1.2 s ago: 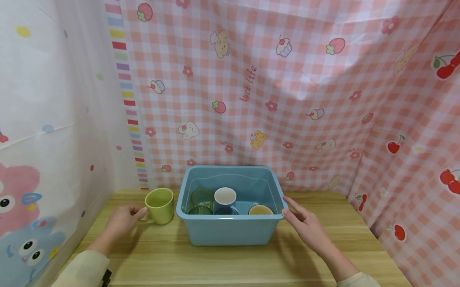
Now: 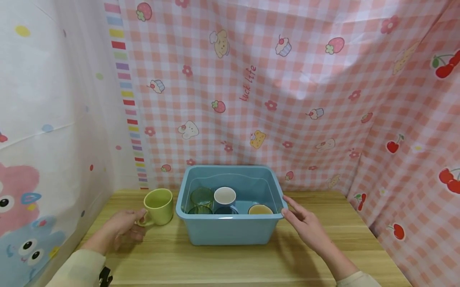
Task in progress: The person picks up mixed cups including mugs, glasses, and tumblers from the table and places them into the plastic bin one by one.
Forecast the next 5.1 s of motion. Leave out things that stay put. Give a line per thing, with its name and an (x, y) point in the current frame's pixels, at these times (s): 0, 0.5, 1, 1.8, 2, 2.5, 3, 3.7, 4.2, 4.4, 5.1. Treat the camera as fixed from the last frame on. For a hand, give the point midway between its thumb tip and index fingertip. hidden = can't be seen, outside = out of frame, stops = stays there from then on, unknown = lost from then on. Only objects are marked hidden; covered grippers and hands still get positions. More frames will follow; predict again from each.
light green ceramic mug: (159, 206) (159, 207) (161, 206) (160, 187) (163, 182) (176, 170) (198, 158) (219, 157) (237, 167) (243, 171) (256, 182)
left hand: (148, 212) (149, 214) (151, 211) (145, 198) (149, 193) (163, 179) (184, 165) (206, 162) (226, 169) (233, 172) (244, 180)

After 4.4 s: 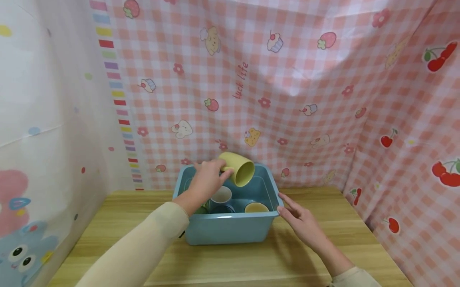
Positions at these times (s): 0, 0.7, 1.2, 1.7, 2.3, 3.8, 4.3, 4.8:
light green ceramic mug: (238, 169) (251, 180) (254, 182) (253, 186) (252, 189) (250, 195) stops
left hand: (228, 171) (239, 178) (240, 181) (238, 184) (236, 187) (236, 196) (238, 195) (243, 190)

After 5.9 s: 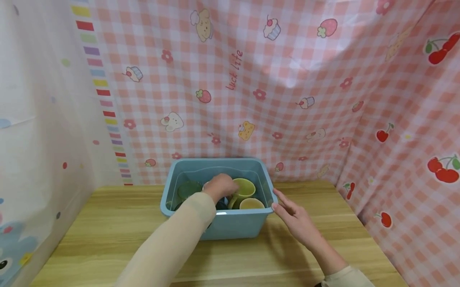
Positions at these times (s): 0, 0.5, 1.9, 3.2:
left hand: (230, 190) (231, 190) (140, 154) (127, 194)

